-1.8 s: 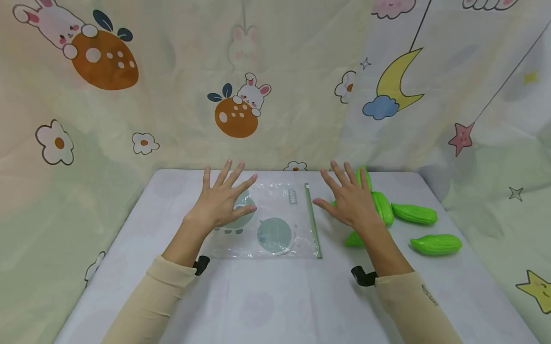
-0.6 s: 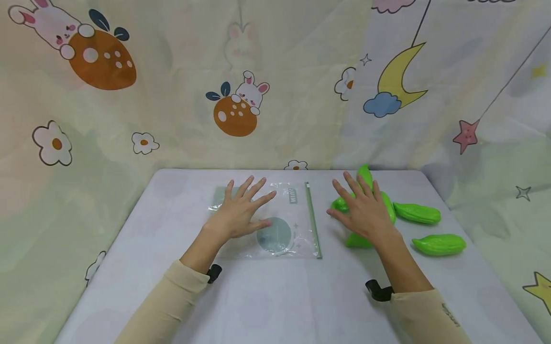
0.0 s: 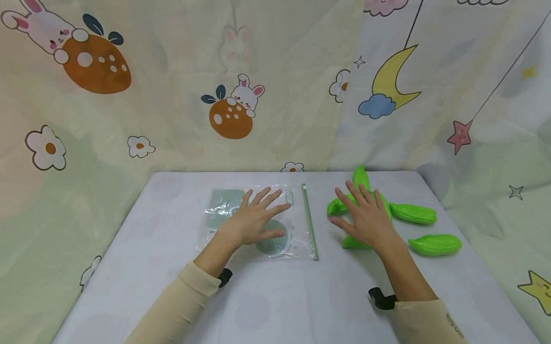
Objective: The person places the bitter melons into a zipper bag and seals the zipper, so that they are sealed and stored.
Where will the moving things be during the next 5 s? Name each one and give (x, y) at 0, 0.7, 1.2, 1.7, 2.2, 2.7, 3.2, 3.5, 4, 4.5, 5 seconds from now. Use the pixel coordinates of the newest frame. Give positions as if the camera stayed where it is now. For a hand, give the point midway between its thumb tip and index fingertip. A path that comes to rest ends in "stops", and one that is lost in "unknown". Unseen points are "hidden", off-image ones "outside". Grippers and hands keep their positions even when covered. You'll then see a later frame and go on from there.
left hand: (290, 219) (306, 229) (314, 236) (317, 240) (318, 244) (315, 245) (312, 249) (313, 247) (309, 244) (305, 243) (303, 238)

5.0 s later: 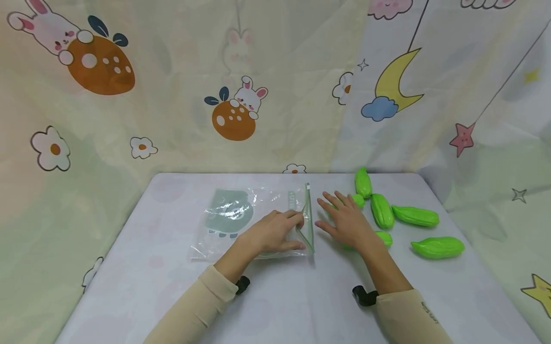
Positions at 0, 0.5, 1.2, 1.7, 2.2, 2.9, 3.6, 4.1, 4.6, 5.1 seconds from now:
left hand: (305, 239) (302, 240) (301, 239) (296, 238) (297, 241) (294, 241) (293, 236) (289, 231) stops
right hand: (320, 212) (314, 214) (309, 220) (307, 225) stops

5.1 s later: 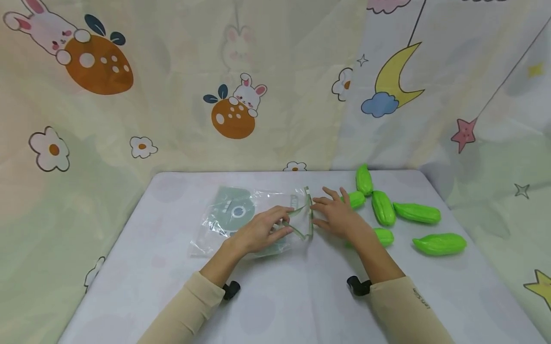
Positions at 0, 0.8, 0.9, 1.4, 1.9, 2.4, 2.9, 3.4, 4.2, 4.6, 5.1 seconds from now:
green bitter melon: (378, 237) (378, 237) (378, 237) (378, 237) (378, 237) (369, 242) (364, 242) (366, 246) (357, 232) (349, 226) (334, 224)
left hand: (292, 230) (292, 228) (292, 228) (292, 224) (283, 220) (285, 223) (282, 221) (282, 223) stops
right hand: (315, 216) (334, 220) (336, 220) (342, 223) (354, 230) (361, 239) (362, 244) (367, 245) (358, 231) (349, 228) (338, 225)

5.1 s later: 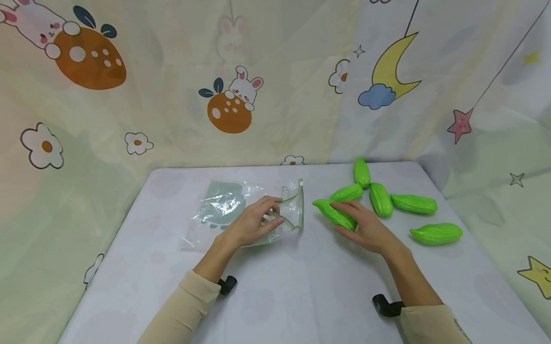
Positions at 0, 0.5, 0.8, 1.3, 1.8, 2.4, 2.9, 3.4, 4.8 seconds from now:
green bitter melon: (336, 215) (329, 213) (325, 212) (319, 210) (316, 206) (312, 206) (309, 205) (304, 204) (297, 206)
right hand: (337, 218) (330, 218) (327, 216) (322, 215) (319, 212) (315, 211) (315, 209) (312, 207) (309, 206)

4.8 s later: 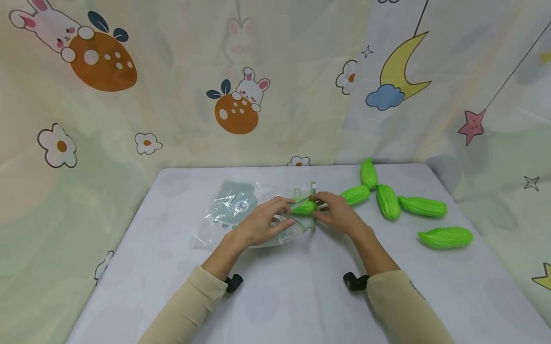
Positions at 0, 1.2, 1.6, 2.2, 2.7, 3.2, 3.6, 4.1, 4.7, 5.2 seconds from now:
green bitter melon: (302, 207) (284, 215) stops
green bitter melon: (355, 196) (355, 196) (355, 196) (348, 199) (345, 203) (344, 205) (340, 204) (332, 206) (324, 207) (321, 210)
right hand: (314, 208) (335, 203) (341, 202) (351, 203) (351, 205) (351, 207) (345, 208) (337, 210) (329, 211) (327, 214)

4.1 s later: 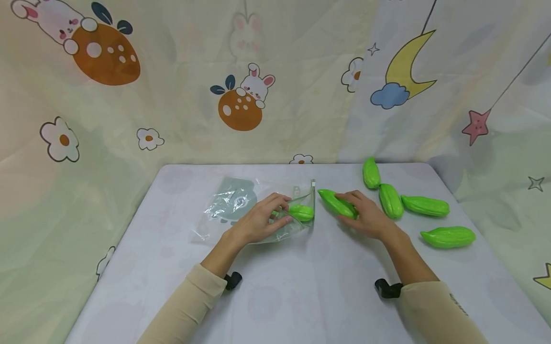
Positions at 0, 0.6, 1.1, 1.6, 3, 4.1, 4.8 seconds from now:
green bitter melon: (338, 204) (331, 206) (326, 208) (321, 211) (305, 210) (300, 205) (300, 207)
right hand: (341, 208) (333, 210) (331, 213) (327, 217) (316, 215) (319, 210) (340, 205)

